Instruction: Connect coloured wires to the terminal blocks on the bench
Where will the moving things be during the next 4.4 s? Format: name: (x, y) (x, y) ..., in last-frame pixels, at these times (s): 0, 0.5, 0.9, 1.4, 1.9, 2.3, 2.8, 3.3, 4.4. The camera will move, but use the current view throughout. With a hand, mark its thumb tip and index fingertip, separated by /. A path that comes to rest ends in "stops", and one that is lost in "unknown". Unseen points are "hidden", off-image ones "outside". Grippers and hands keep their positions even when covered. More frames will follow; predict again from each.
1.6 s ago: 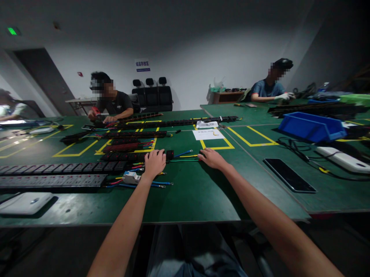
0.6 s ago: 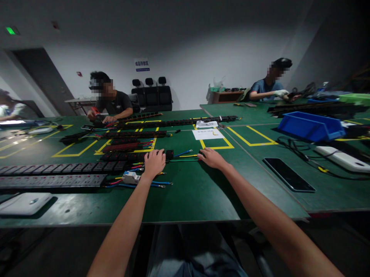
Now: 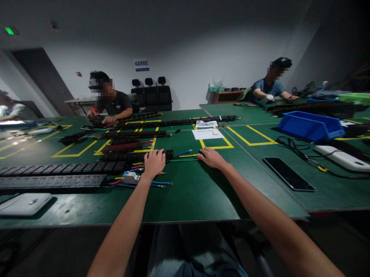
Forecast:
right hand: (198, 155)/(199, 153) (197, 154)/(199, 153) (198, 154)/(199, 153) (197, 154)/(199, 153) (189, 149)/(187, 148) (199, 151)/(198, 148) (199, 153)/(199, 153) stops

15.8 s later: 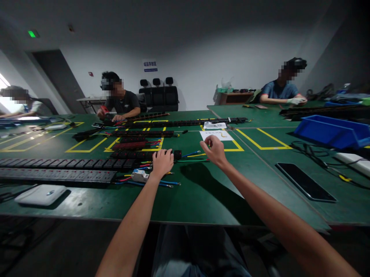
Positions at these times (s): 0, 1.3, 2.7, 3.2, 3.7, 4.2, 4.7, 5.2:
black socket strip with coloured wires: (145, 155) (146, 155) (119, 153) (99, 154) stops
dark red socket module with wires: (131, 145) (131, 145) (131, 145) (131, 145) (130, 144) (130, 144) (149, 137) (172, 157)
left hand: (172, 154)/(172, 150) (180, 158)/(175, 149) (153, 151)/(153, 147) (134, 155)/(130, 152) (141, 148)/(142, 141) (138, 150)/(143, 143) (162, 144)/(165, 134) (185, 163)/(187, 154)
right hand: (201, 142)/(202, 143) (202, 155)/(203, 156) (206, 146)/(202, 146) unknown

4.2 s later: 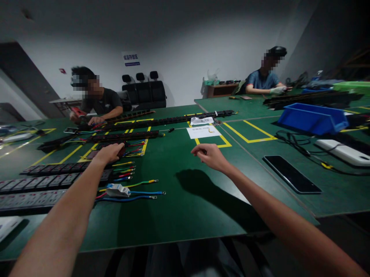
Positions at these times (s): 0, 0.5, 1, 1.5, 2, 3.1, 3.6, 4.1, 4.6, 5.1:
dark red socket module with wires: (106, 152) (126, 143) (155, 163) stops
left hand: (118, 157)/(124, 149) (144, 149)/(147, 137) (171, 167)/(173, 157) (179, 164)/(172, 155) stops
right hand: (199, 153)/(191, 154) (196, 149)/(192, 148) (191, 157)/(191, 153) (190, 163)/(189, 157) stops

